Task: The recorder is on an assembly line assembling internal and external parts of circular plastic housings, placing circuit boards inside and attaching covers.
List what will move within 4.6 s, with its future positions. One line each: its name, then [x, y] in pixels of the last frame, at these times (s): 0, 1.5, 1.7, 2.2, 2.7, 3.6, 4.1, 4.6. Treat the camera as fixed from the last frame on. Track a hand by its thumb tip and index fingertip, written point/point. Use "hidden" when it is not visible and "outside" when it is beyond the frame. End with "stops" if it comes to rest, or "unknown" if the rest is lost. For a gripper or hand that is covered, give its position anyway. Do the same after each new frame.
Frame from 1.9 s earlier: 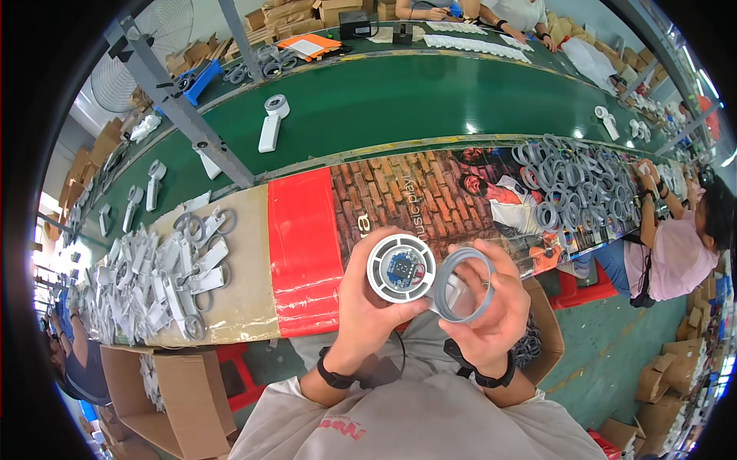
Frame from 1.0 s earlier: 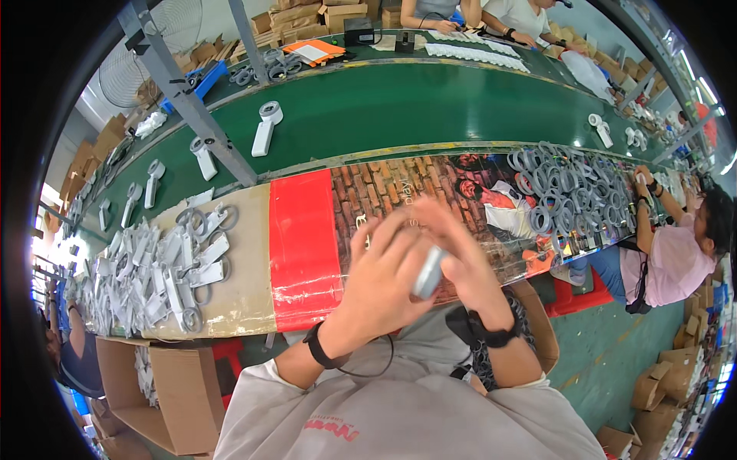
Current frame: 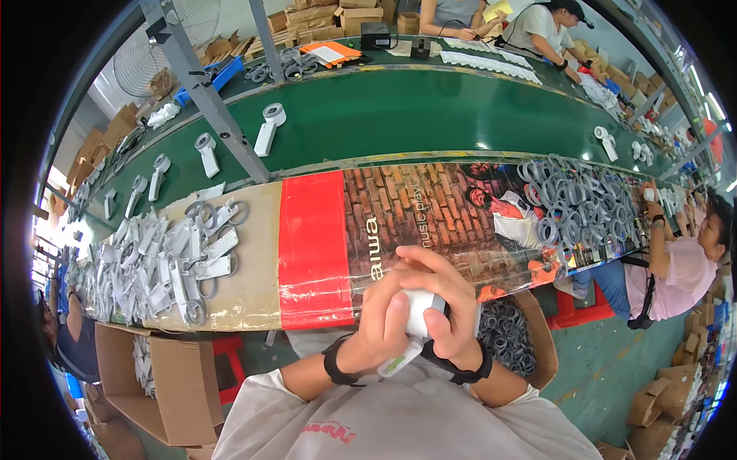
white handheld fan: [412, 329] [335, 287] [315, 314] [331, 266] [385, 305] [222, 317] [271, 295] [308, 308]
gray plastic ring: [438, 306] [359, 241] [346, 258] [339, 301] [336, 331] hidden hidden hidden
left hand: [402, 296]/[424, 273] [338, 236]/[370, 243] [330, 254]/[371, 259] [321, 242]/[365, 245] [338, 268]/[370, 273] [236, 343]/[227, 330] [254, 315]/[249, 314] [296, 339]/[306, 329]
right hand: [423, 310]/[408, 274] [375, 314]/[382, 238] [346, 322]/[368, 245] [351, 319]/[363, 241] [380, 321]/[389, 250] [432, 279]/[437, 251] [445, 271]/[443, 257] [418, 298]/[418, 235]

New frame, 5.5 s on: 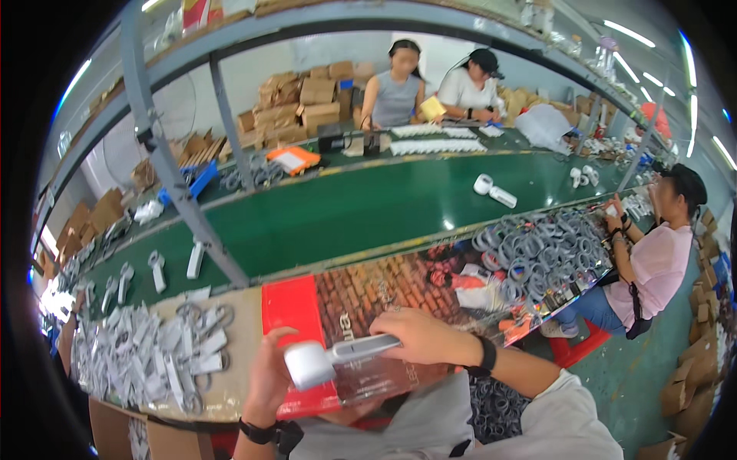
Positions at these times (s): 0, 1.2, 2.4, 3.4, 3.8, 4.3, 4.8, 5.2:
white handheld fan: [336, 354] [294, 216] stops
left hand: [272, 339]/[295, 336] [341, 268]/[343, 268] [353, 269]/[355, 265] [350, 272]/[351, 266] stops
right hand: [385, 352]/[376, 337] [347, 261]/[345, 257] [351, 262]/[346, 257] unknown

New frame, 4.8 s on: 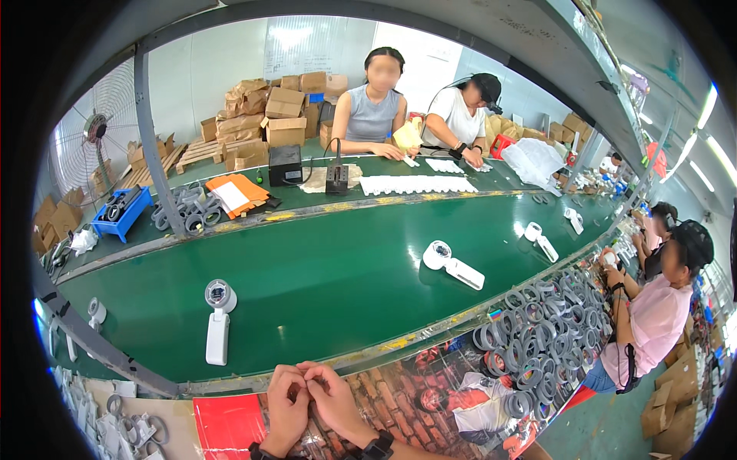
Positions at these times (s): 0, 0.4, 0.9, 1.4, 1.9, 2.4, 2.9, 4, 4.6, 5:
left hand: [304, 389]/[303, 384] [301, 389]/[301, 383] [293, 381]/[293, 375] [292, 384]/[294, 380] [291, 379]/[292, 375] [294, 380]/[294, 376] [297, 381]/[297, 371] [294, 387]/[290, 376] [302, 388]/[299, 379] [303, 388]/[300, 379]
right hand: [309, 380]/[305, 377] [308, 379]/[304, 378] outside unknown

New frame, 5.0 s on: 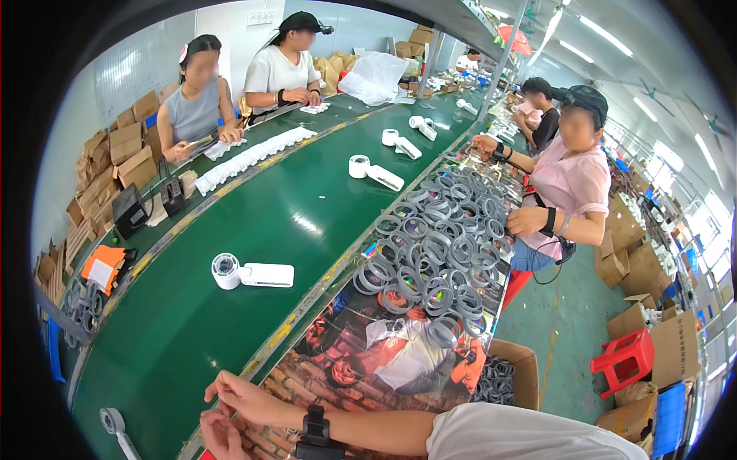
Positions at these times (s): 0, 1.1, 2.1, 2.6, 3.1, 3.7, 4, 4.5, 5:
white handheld fan: [252, 274] [252, 274] [252, 274] [252, 274] [252, 274] [201, 426] outside outside hidden
gray plastic ring: hidden hidden hidden hidden hidden hidden hidden [400, 274] [337, 447]
left hand: [232, 423]/[225, 416] [234, 426]/[227, 420] [235, 424]/[230, 422] [241, 422]/[237, 418] [243, 411]/[239, 409] [215, 403]/[181, 392] [265, 430]/[221, 401] outside/[257, 418] outside
right hand: [220, 392]/[227, 395] [220, 394]/[226, 393] [220, 391]/[227, 392] [227, 394]/[213, 386] [231, 388]/[210, 371] [249, 411]/[240, 384] outside/[304, 439] [415, 288]/[389, 262] outside/[308, 432]

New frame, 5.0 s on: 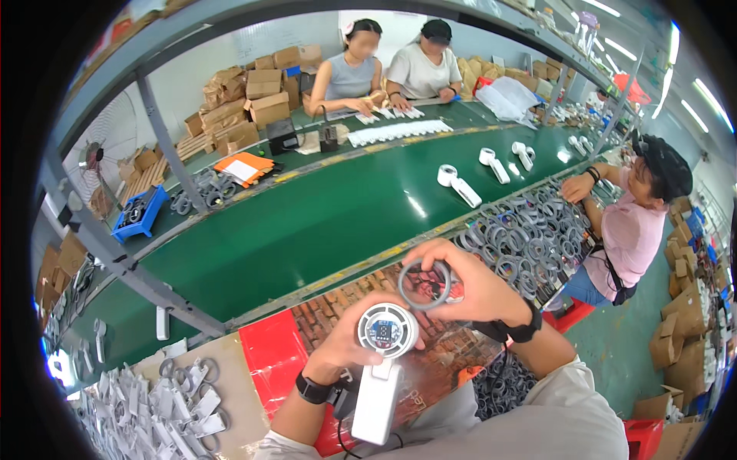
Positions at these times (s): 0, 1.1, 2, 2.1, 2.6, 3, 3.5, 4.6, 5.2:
white handheld fan: [382, 368] [396, 339] [383, 327] [382, 328] [373, 315] [389, 317] [339, 288] [267, 255] [267, 255]
gray plastic ring: [425, 283] [443, 325] [423, 340] [423, 341] [387, 319] [392, 317] [306, 264] [255, 237] [255, 237]
left hand: [389, 365]/[404, 304] [394, 354]/[368, 289] [396, 357]/[360, 285] [397, 357]/[359, 288] [385, 329]/[374, 294] [399, 331]/[386, 289] [324, 280]/[296, 238] [344, 277]/[337, 263] [325, 266]/[324, 267]
right hand: [430, 313]/[418, 262] [421, 367]/[484, 304] [396, 376]/[434, 322] [393, 377]/[437, 322] [392, 350]/[385, 307] [386, 276]/[368, 267] [375, 290]/[368, 297] [308, 175]/[302, 170] [339, 255]/[333, 255]

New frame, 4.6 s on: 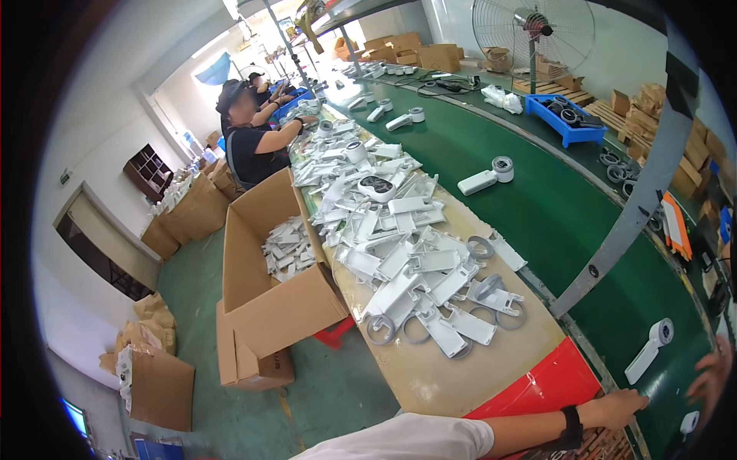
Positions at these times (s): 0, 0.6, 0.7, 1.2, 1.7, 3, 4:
left hand: [626, 420]/[636, 406] [635, 397]/[634, 397] [636, 395]/[635, 395] [639, 402]/[639, 397] stops

